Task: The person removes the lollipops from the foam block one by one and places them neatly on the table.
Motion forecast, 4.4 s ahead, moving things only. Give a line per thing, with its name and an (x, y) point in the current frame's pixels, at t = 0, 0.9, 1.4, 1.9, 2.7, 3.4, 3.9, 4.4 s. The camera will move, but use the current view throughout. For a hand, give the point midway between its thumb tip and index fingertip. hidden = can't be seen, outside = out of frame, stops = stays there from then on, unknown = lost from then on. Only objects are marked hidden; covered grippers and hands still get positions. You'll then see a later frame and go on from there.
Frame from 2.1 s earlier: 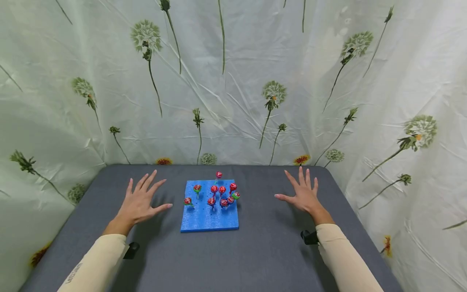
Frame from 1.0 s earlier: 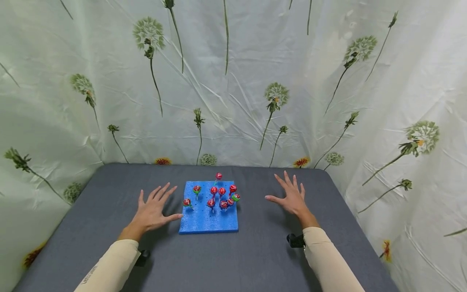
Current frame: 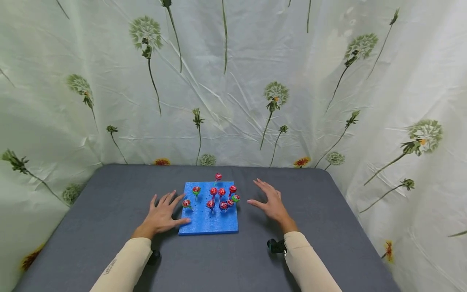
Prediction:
green lollipop: (236, 199) (236, 199) (236, 199) (234, 198) (233, 197) (234, 196) (239, 192) (245, 188)
right hand: (249, 192) (236, 199) (235, 199) (232, 199) (231, 198) (232, 198) (237, 192) (243, 188)

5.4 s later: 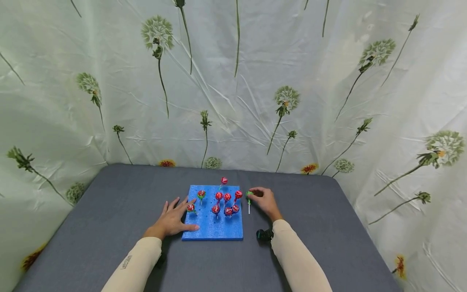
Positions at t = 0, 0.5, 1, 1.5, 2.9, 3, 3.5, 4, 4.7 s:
right hand: (246, 194) (246, 196) (247, 196) (247, 195) (237, 195) stops

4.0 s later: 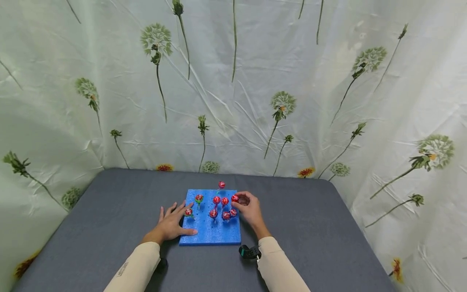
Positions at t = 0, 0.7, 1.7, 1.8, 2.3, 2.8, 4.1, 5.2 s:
red lollipop: (235, 198) (234, 197) (248, 194) (250, 194) (255, 195) (258, 197) (256, 199) (255, 200)
right hand: (232, 200) (231, 198) (244, 196) (246, 196) (252, 197) (255, 197) (253, 201) (257, 198)

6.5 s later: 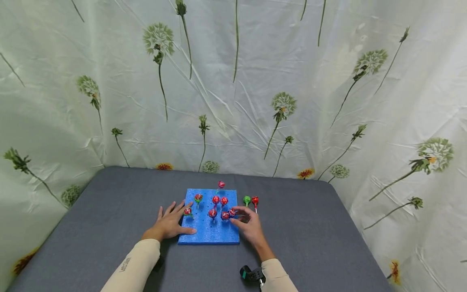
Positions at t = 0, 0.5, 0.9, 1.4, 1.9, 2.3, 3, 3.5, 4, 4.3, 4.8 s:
purple lollipop: (232, 213) (232, 212) (232, 214) (232, 213) (233, 212) (238, 207) (250, 204) (257, 204) (262, 199) stops
right hand: (231, 216) (229, 215) (229, 215) (229, 215) (230, 214) (235, 209) (248, 206) (256, 204) (261, 199) stops

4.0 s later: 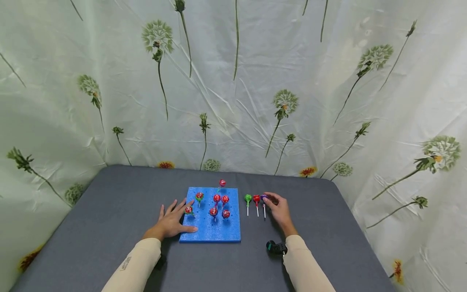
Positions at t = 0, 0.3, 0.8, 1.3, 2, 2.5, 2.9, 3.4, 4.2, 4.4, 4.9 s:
right hand: (262, 197) (263, 197) (262, 199) (262, 198) (263, 199) (265, 198) (264, 202) (255, 202) (225, 215) (222, 217) (221, 217)

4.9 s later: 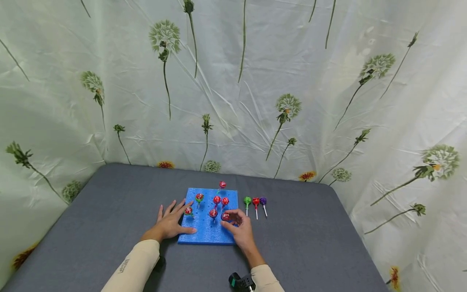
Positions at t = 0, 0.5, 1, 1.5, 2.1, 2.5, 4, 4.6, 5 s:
purple lollipop: (225, 217) (225, 216) (228, 210) (238, 205) (252, 203) (262, 199) (271, 201) stops
right hand: (221, 219) (222, 218) (224, 212) (233, 206) (251, 204) (261, 200) (269, 201) stops

